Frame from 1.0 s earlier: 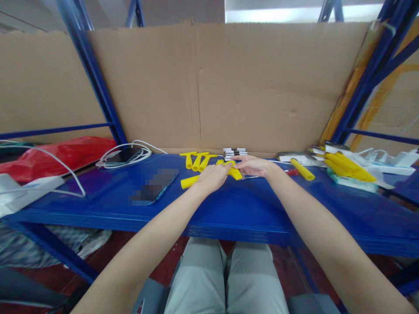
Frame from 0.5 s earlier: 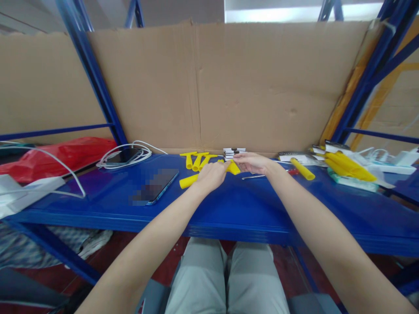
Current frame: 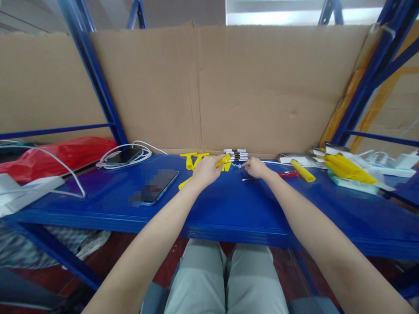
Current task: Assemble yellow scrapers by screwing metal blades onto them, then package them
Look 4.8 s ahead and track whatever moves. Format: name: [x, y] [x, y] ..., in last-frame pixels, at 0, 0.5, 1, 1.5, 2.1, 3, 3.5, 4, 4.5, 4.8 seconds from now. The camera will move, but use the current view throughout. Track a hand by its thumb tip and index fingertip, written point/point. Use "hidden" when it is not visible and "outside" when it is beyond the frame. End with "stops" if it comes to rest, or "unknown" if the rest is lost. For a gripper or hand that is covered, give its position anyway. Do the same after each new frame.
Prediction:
yellow T-shaped scraper: [208, 170] [215, 159] [208, 171] [210, 185] stops
left hand: [221, 164]/[225, 154] [223, 158]/[218, 166] [220, 154]/[219, 155] [224, 172]/[226, 169] [226, 171]/[228, 170] [223, 173]/[225, 171] stops
right hand: [247, 167]/[242, 166] [244, 169]/[238, 167] [244, 170]/[241, 171] [244, 172]/[241, 172] [244, 170]/[241, 172] [227, 168]/[230, 170] [225, 166]/[230, 168] stops

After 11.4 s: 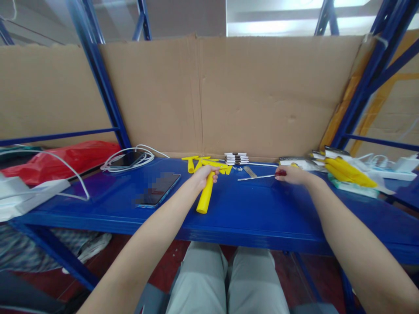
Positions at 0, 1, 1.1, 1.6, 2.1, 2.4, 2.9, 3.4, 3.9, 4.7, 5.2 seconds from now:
yellow T-shaped scraper: [208, 185] [207, 184] [207, 184] [208, 185] [208, 184] [208, 184] [206, 185] [200, 184] stops
red-handled screwdriver: hidden [265, 170] [265, 170] [265, 171] [265, 171] [265, 171] [265, 170] [256, 171] stops
left hand: [218, 170]/[218, 167] [216, 169]/[216, 168] [216, 169]/[215, 168] [217, 169]/[216, 167] [218, 169]/[217, 168] [218, 169]/[216, 168] [218, 169]/[216, 169] [213, 168]/[213, 169] [210, 170]/[211, 171] stops

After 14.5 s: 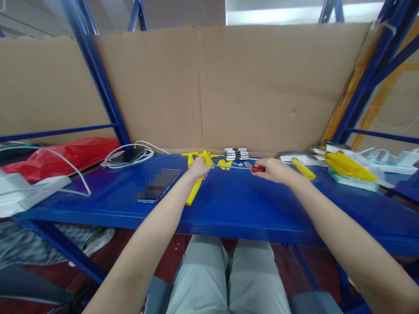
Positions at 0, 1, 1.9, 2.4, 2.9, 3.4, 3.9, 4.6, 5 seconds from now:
red-handled screwdriver: [253, 169] [253, 170] [252, 170] [252, 168] [252, 168] [252, 169] [255, 170] [267, 172] [271, 176]
right hand: [254, 172]/[257, 173] [257, 172]/[256, 171] [255, 172]/[256, 173] [254, 170]/[255, 171] [254, 170]/[257, 169] [253, 172]/[255, 172] [256, 173]/[259, 173] [266, 176]/[271, 176] [272, 180]/[275, 179]

